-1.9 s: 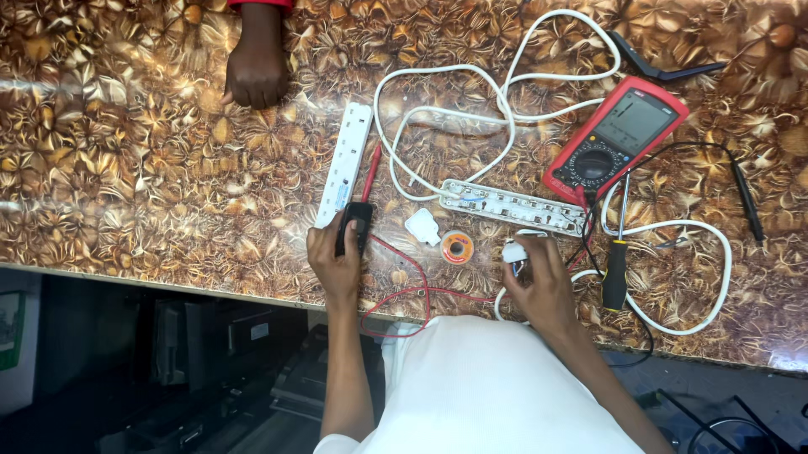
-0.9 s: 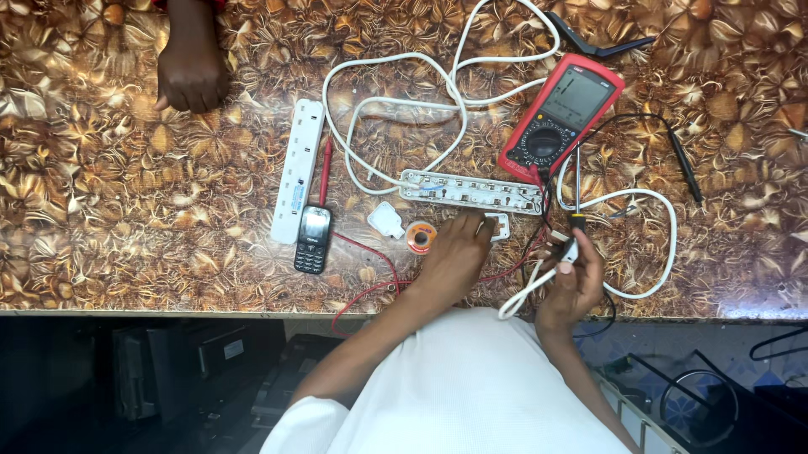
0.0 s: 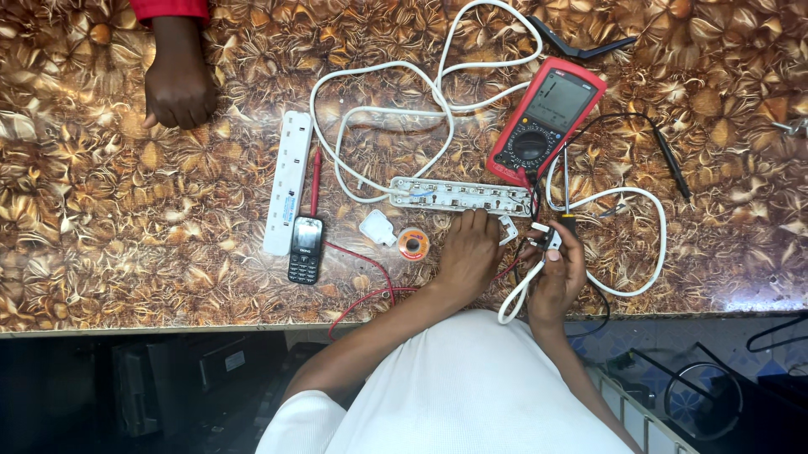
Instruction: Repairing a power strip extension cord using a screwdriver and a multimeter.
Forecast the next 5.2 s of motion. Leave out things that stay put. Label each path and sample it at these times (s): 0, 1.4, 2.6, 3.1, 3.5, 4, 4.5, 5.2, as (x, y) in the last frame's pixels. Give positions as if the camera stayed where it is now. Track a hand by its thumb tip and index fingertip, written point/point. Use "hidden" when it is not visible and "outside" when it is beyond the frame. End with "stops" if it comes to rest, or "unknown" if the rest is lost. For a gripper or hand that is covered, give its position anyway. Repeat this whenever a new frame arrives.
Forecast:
white plug with cord: (550, 240) (487, 230) (447, 215) (446, 214) (444, 216) (436, 223) (429, 224) (423, 222)
white plug base shell: (508, 230) (465, 222) (444, 213) (442, 213) (440, 215) (433, 221) (427, 223) (423, 222)
left hand: (500, 249)/(491, 225) (454, 223)/(469, 203) (446, 217)/(442, 189) (444, 218)/(443, 189) (442, 220)/(441, 189) (452, 226)/(438, 195) (447, 225)/(434, 192) (432, 219)/(424, 189)
right hand: (553, 252)/(554, 223) (481, 243)/(496, 213) (450, 267)/(458, 254) (467, 261)/(467, 223) (468, 260)/(462, 221) (462, 265)/(454, 233) (460, 263)/(449, 234) (455, 248)/(452, 237)

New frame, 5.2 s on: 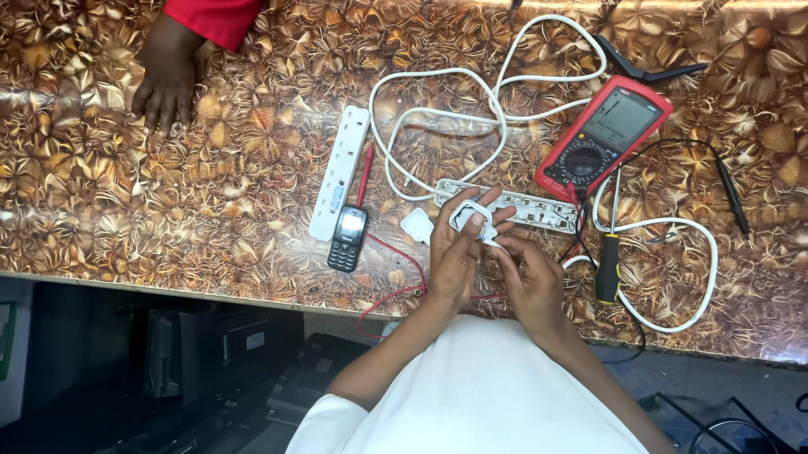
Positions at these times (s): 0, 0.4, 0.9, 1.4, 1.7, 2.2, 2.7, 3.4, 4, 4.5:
white plug with cord: (471, 219) (474, 219) (473, 222) (473, 225) (476, 220) (438, 223) (441, 233) (383, 244) (381, 253) (411, 243)
white plug base shell: (471, 219) (474, 219) (473, 222) (473, 225) (476, 220) (438, 223) (441, 233) (383, 244) (381, 253) (407, 243)
white plug cover with red and green label: (417, 226) (417, 226) (417, 226) (417, 226) (417, 226) (417, 226) (417, 226) (417, 226) (422, 235) (428, 244)
left hand: (482, 217)/(475, 188) (485, 216)/(479, 190) (485, 216)/(480, 196) (479, 218)/(479, 199) (500, 241)/(483, 189) (459, 240)/(436, 194) (462, 252)/(441, 206) (407, 257)/(377, 222) (405, 262)/(375, 230) (385, 237)/(403, 213)
right hand: (499, 250)/(498, 238) (503, 243)/(502, 234) (495, 243)/(501, 225) (491, 245)/(487, 242) (493, 241)/(488, 239) (540, 241)/(536, 228) (510, 277)/(507, 267) (502, 245)/(498, 232) (420, 241)/(399, 222) (428, 245)/(424, 222)

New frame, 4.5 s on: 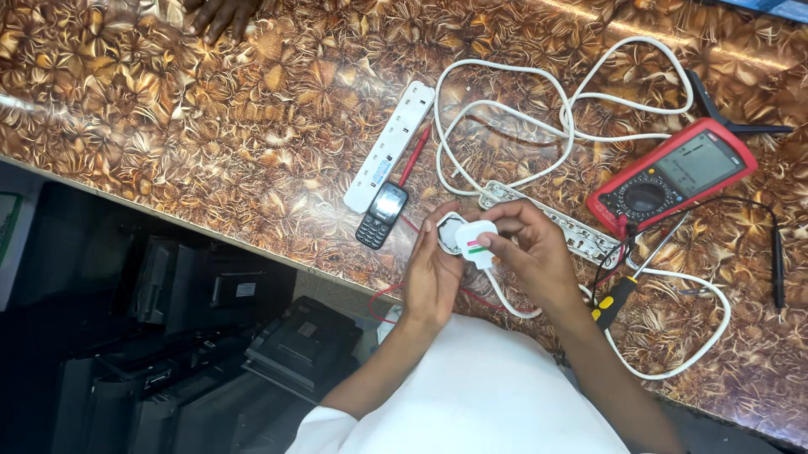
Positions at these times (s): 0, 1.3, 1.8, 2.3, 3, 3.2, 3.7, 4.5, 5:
black keypad mobile phone: (381, 216) (381, 216) (386, 220) (377, 181) hidden hidden hidden hidden hidden
white plug with cord: (454, 235) (505, 240) (561, 251) (558, 251) (539, 256) (537, 263) (534, 249) (539, 252) (541, 256)
white plug base shell: (451, 233) (498, 243) (554, 252) (550, 252) (531, 259) (529, 265) (525, 252) (530, 257) (531, 260)
white plug cover with red and green label: (476, 241) (510, 233) (567, 246) (564, 246) (547, 254) (545, 260) (543, 245) (551, 248) (553, 251)
left hand: (431, 222)/(453, 203) (456, 233)/(454, 199) (393, 247)/(369, 218) (389, 208)/(358, 179) (547, 294)/(555, 224) (542, 300)/(549, 232) (547, 287)/(534, 216) (557, 294)/(540, 220) (557, 295)/(539, 223)
right hand: (478, 242)/(479, 217) (517, 243)/(500, 225) (571, 256)/(559, 236) (568, 253)/(559, 234) (559, 264)/(536, 242) (565, 263)/(541, 248) (560, 273)/(565, 235) (581, 280)/(579, 255) (576, 280)/(578, 257)

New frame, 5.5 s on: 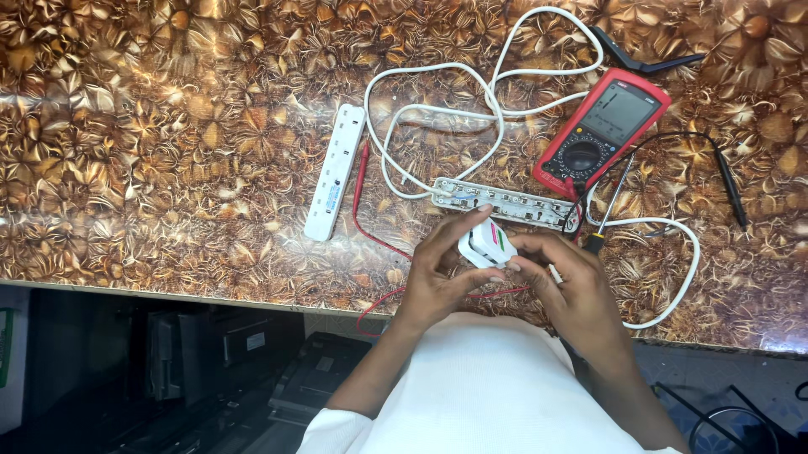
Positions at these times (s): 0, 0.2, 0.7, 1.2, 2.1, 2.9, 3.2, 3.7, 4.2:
white plug with cord: (485, 247) (481, 243) (486, 245) (485, 247) (487, 248) (490, 248) (492, 247) (513, 251) (511, 258)
white plug base shell: (478, 253) (474, 249) (479, 251) (479, 254) (482, 258) (485, 255) (486, 255) (509, 260) (508, 266)
white plug cover with red and green label: (491, 240) (486, 235) (490, 236) (489, 238) (493, 239) (496, 239) (497, 238) (517, 241) (513, 251)
left hand: (497, 276)/(481, 207) (491, 271)/(468, 213) (487, 261)/(471, 212) (494, 267)/(470, 216) (514, 284)/(469, 207) (514, 283)/(475, 210) (505, 282)/(471, 215) (506, 268)/(509, 219) (506, 275)/(502, 237)
right hand: (518, 258)/(509, 236) (520, 263)/(511, 232) (507, 266)/(517, 258) (504, 269)/(514, 236) (522, 257)/(520, 246) (530, 264)/(509, 252) (503, 280)/(508, 250) (526, 266)/(532, 239) (528, 274)/(522, 246)

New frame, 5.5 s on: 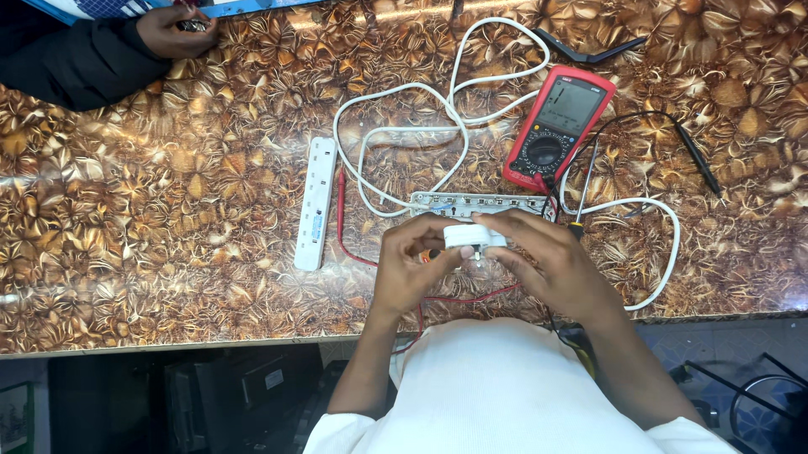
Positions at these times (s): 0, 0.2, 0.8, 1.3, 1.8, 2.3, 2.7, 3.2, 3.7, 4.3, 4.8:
white plug with cord: (471, 238) (465, 235) (442, 220) (354, 233) (368, 230) (413, 244) (430, 245) (430, 248) (430, 248) (437, 241) (413, 250)
white plug base shell: (470, 243) (466, 241) (442, 220) (354, 233) (368, 230) (413, 244) (430, 245) (430, 248) (430, 248) (437, 241) (413, 250)
left hand: (468, 253)/(466, 228) (462, 246)/(460, 222) (427, 236)/(457, 169) (330, 234)/(350, 209) (333, 214)/(376, 207) (379, 227)/(428, 217) (391, 228)/(448, 220) (385, 242)/(438, 224) (384, 248)/(435, 225) (393, 237)/(440, 220) (386, 233)/(415, 228)
right hand: (495, 251)/(475, 220) (495, 238)/(470, 209) (469, 225)/(463, 198) (516, 222)/(511, 207) (506, 283)/(503, 277) (496, 272)/(496, 270) (512, 262)/(503, 253) (462, 268)/(453, 270) (451, 265)/(446, 264) (460, 272)/(443, 264) (503, 271)/(500, 268)

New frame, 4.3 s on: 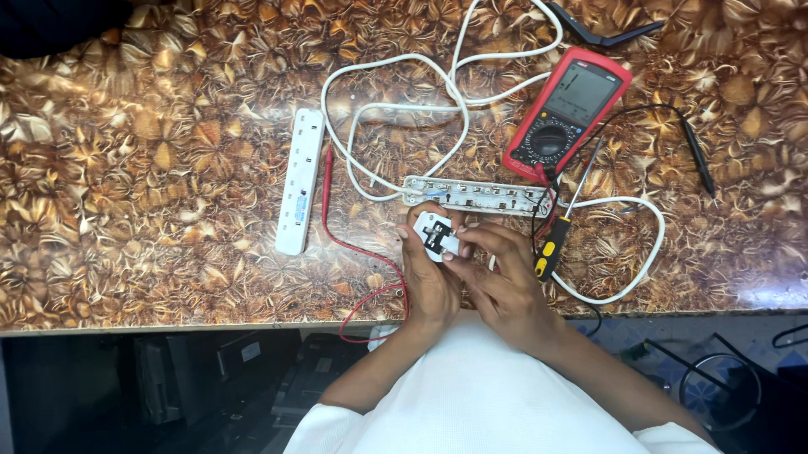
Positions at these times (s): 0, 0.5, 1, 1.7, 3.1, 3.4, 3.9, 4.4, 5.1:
white plug with cord: (437, 236) (410, 243) (376, 242) (410, 248) (440, 251) (444, 251) (462, 251) (421, 244) (400, 244)
white plug base shell: (437, 236) (410, 243) (376, 242) (410, 248) (443, 252) (448, 250) (462, 251) (421, 244) (400, 244)
black and yellow screwdriver: (555, 236) (555, 236) (555, 236) (555, 236) (555, 236) (555, 236) (555, 236) (557, 246) (784, 289)
left hand: (390, 230)/(440, 213) (381, 224)/(412, 219) (346, 227)/(374, 216) (378, 233)/(418, 221) (406, 238)/(456, 224) (416, 240)/(460, 226) (444, 226)/(478, 223) (399, 216)/(434, 220) (390, 220)/(406, 227)
right hand: (460, 269)/(443, 262) (498, 264)/(495, 261) (481, 277)/(487, 274) (519, 271)/(514, 268) (438, 262)/(430, 249) (439, 263)/(436, 251) (447, 254)/(443, 235) (543, 261)/(564, 233) (797, 293)/outside

